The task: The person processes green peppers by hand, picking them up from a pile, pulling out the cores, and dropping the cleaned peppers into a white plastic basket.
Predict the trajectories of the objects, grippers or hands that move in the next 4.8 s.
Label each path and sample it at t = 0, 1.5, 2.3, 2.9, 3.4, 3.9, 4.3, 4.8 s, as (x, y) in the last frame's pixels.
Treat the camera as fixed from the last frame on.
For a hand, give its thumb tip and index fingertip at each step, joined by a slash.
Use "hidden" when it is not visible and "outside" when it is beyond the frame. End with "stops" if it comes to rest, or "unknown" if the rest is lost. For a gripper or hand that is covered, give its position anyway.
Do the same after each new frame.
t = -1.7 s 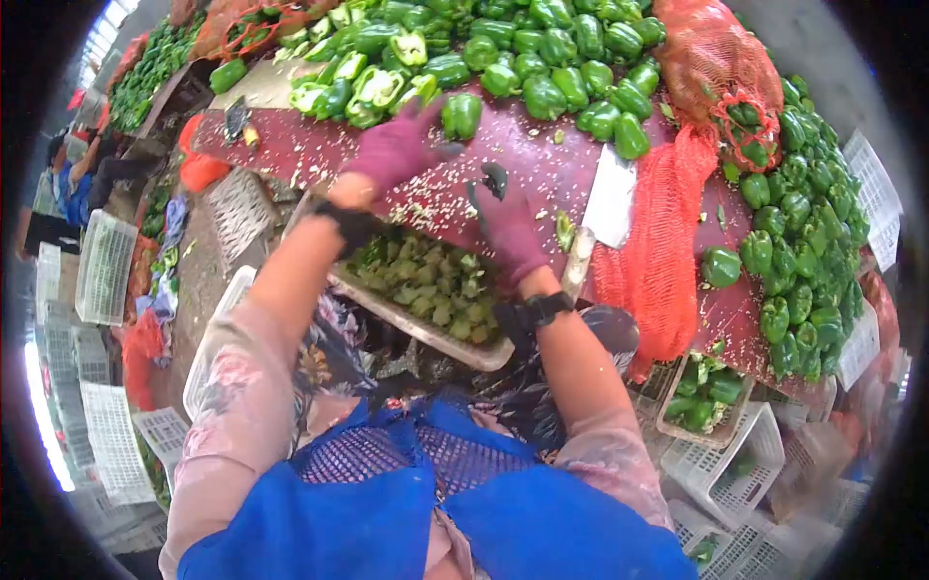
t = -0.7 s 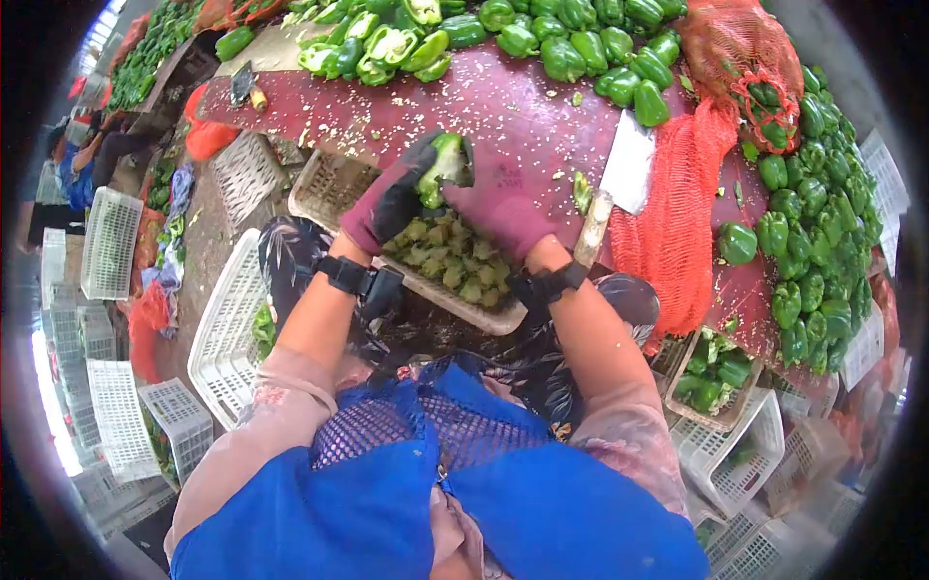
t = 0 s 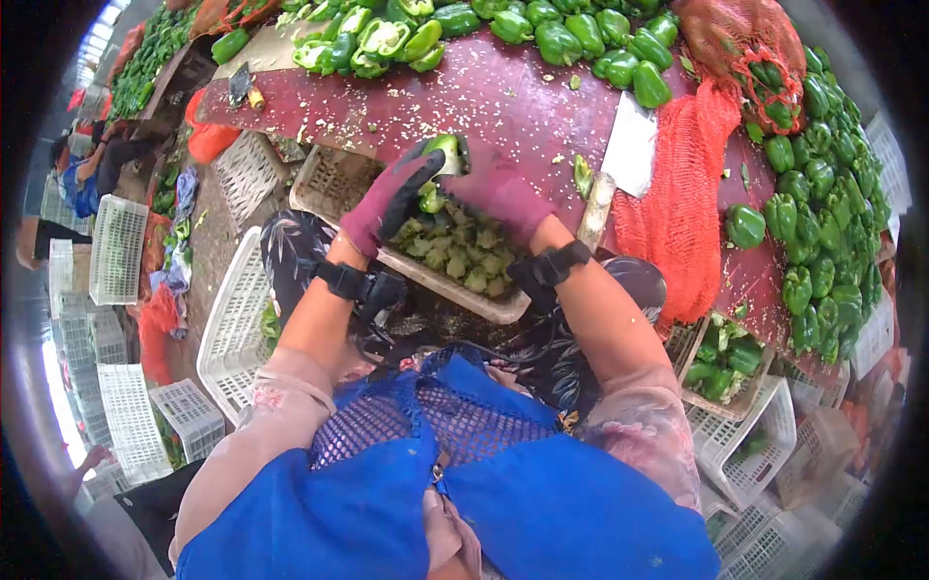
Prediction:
white plastic basket: (250, 322) (250, 322) (250, 322) (250, 322) (250, 322) (207, 311) (225, 354) (227, 340)
green pepper half: (441, 159) (403, 163) (384, 145) (374, 153) (246, 282) hidden hidden hidden
left hand: (435, 159)/(442, 142) (404, 189)/(408, 123) (399, 168)/(391, 99) (372, 155)/(383, 109) (251, 303)/(234, 276) (277, 331)/(279, 322) (320, 345)/(322, 343) (313, 332)/(318, 323)
right hand: (441, 178)/(453, 154) (420, 170)/(423, 145) (460, 150)/(454, 150) (402, 181)/(404, 147) (443, 164)/(442, 145) (469, 192)/(468, 175) (473, 209)/(476, 189) (466, 199)/(461, 176)

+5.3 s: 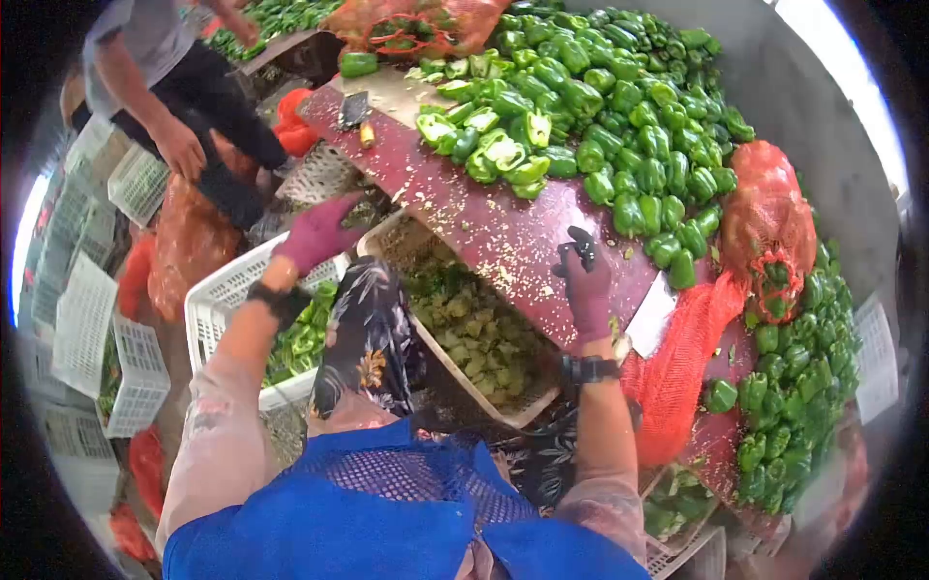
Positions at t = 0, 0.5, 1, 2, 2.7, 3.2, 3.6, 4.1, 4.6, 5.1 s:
large green pepper half: (525, 171) (532, 173) (530, 245) (492, 244) (401, 237) hidden hidden hidden hidden hidden
small green pepper half: (528, 188) (537, 190) (541, 195) (541, 195) (541, 195) (541, 195) (531, 205) (521, 240) (529, 259) (487, 255)
left hand: (362, 229)/(358, 195) (535, 182)/(524, 166) (517, 230)/(511, 190) (509, 256)/(512, 225) (402, 248)/(419, 206) (521, 193)/(523, 170) (537, 195)/(539, 180) (505, 244)/(512, 222) (518, 264)/(522, 244) (483, 245)/(487, 232)
right hand: (569, 250)/(573, 229) (583, 246)/(579, 237) (555, 245)/(552, 232) (507, 273)/(519, 259) (517, 275)/(524, 268) (550, 251)/(560, 240) (558, 245)/(550, 244) (516, 259)/(534, 247) (518, 274)/(534, 263) (538, 262)/(532, 253)

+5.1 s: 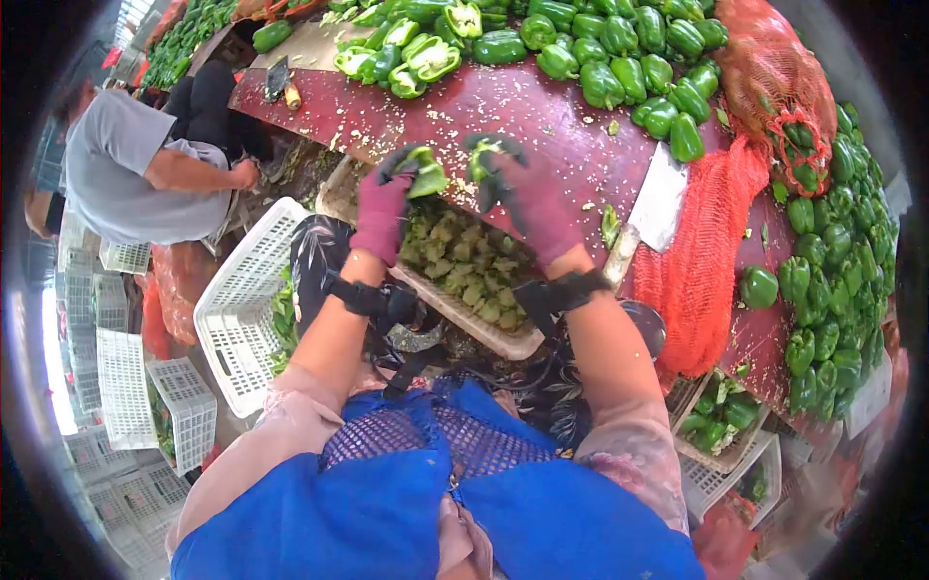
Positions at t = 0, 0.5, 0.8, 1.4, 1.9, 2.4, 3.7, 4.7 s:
green pepper half: (406, 83) (406, 83) (406, 83) (438, 148) (463, 157) (482, 164) hidden hidden
green pepper half: (434, 59) (434, 59) (434, 59) (434, 59) (434, 59) (434, 59) (434, 59) (482, 147)
left hand: (414, 165)/(417, 149) (266, 232)/(256, 213) (397, 102)/(374, 68) (432, 136)/(416, 114) (443, 162)/(442, 144) (467, 174)/(434, 150) (265, 242)/(257, 223) (452, 151)/(470, 109)
right hand: (478, 166)/(473, 156) (458, 201)/(472, 181) (487, 159)/(499, 141) (472, 166)/(459, 170) (470, 162)/(483, 151) (482, 179)/(495, 154) (464, 180)/(472, 166) (494, 149)/(487, 143)

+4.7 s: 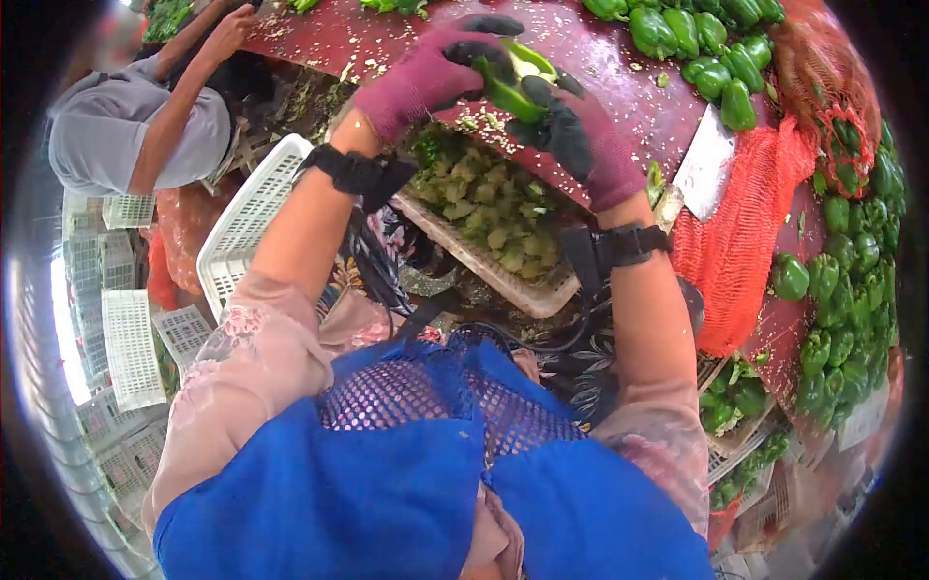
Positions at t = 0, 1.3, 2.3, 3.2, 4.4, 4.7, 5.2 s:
green pepper half: (517, 81) (468, 123) (447, 128) hidden hidden hidden hidden
left hand: (488, 81)/(511, 36) (467, 128)/(460, 118) (431, 126)/(445, 117) (251, 182)/(241, 162) (298, 192)/(279, 160) (294, 199)/(272, 161) (302, 180)/(289, 147)
right hand: (536, 84)/(527, 77) (478, 152)/(513, 106) (529, 106)/(504, 93) (461, 230)/(466, 189) (473, 200)/(487, 172) (481, 162)/(487, 140) (468, 140)/(477, 123)

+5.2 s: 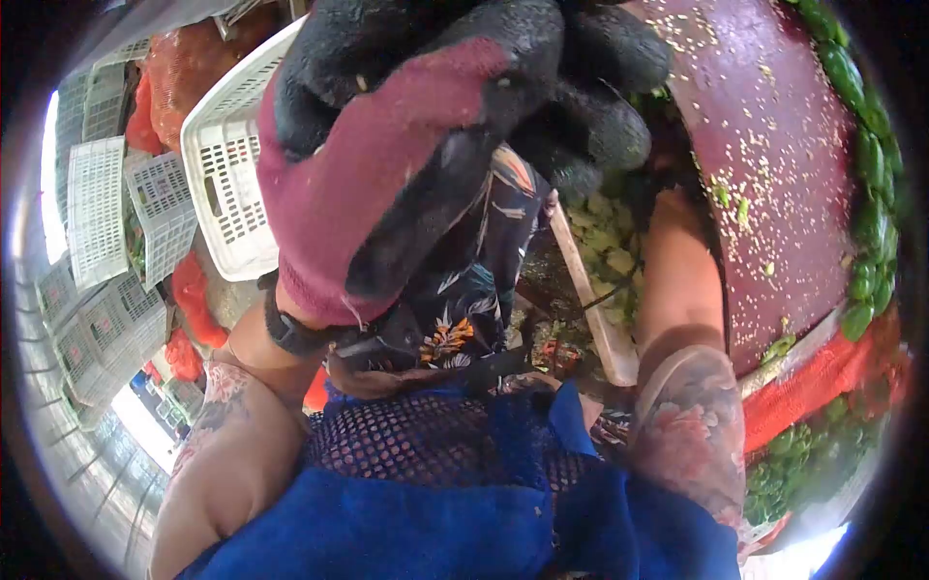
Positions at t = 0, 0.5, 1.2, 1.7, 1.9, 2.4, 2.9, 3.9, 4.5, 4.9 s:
green pepper half: hidden (661, 261) (713, 334) (706, 346) (688, 326) (625, 422) hidden hidden hidden hidden
left hand: (456, 178)/(453, 67) (595, 176)/(664, 93) (675, 363)/(724, 316) (671, 405)/(722, 376) (676, 350)/(717, 313) (579, 434)/(731, 444) (456, 292)/(494, 262) (441, 254)/(480, 203) (439, 269)/(467, 225) (722, 393)/(821, 326)
right hand: (629, 113)/(646, 97) (664, 314)/(668, 263) (690, 352)/(723, 309) (685, 327)/(700, 287) (681, 333)/(703, 295) (632, 299)/(648, 289) (619, 318)/(611, 295) (551, 108)/(551, 100) (658, 264)/(664, 249) (808, 336)/(834, 308)

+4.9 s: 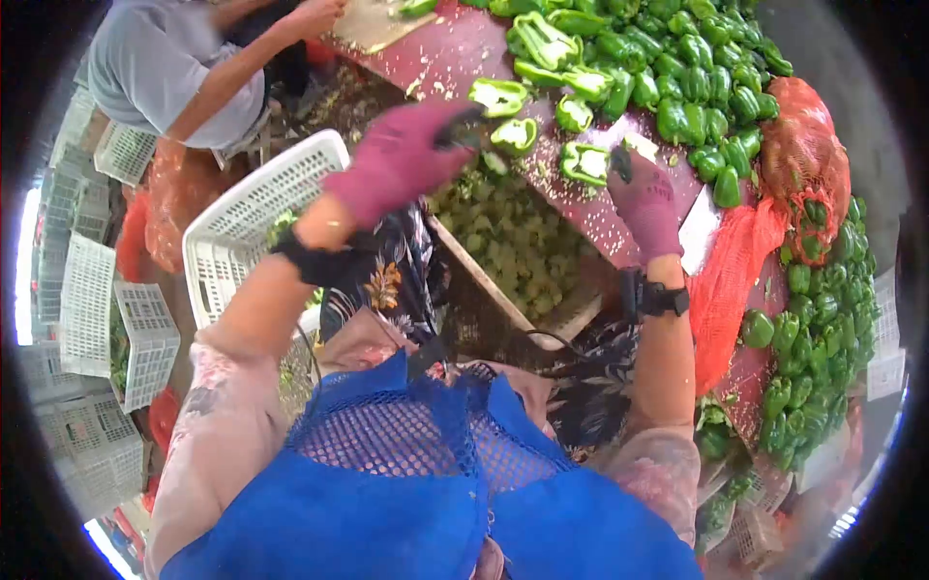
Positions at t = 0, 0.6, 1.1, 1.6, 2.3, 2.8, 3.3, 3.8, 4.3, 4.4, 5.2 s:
green pepper half: (585, 164) (587, 155) (565, 160) (525, 143) hidden hidden hidden hidden hidden hidden hidden
green pepper half: (514, 136) (514, 136) (514, 136) (514, 136) (514, 136) (538, 150) (551, 143) (564, 161) (557, 147) (547, 152) hidden
left hand: (465, 148)/(473, 108) (590, 165)/(578, 132) (574, 178)/(560, 141) (515, 138)/(521, 116) (338, 155)/(333, 115) (533, 148)/(525, 118) (545, 149)/(532, 132) (568, 163)/(552, 148) (550, 149)/(541, 121) (531, 146)/(530, 123) (380, 116)/(372, 86)
right hand: (610, 176)/(619, 154) (595, 175)/(609, 150) (560, 178)/(572, 152) (600, 172)/(589, 150) (580, 172)/(583, 161) (550, 168)/(540, 157) (553, 164)/(570, 130) (553, 177)/(580, 139) (565, 162)/(575, 138) (577, 158)/(569, 142) (561, 177)/(563, 161)

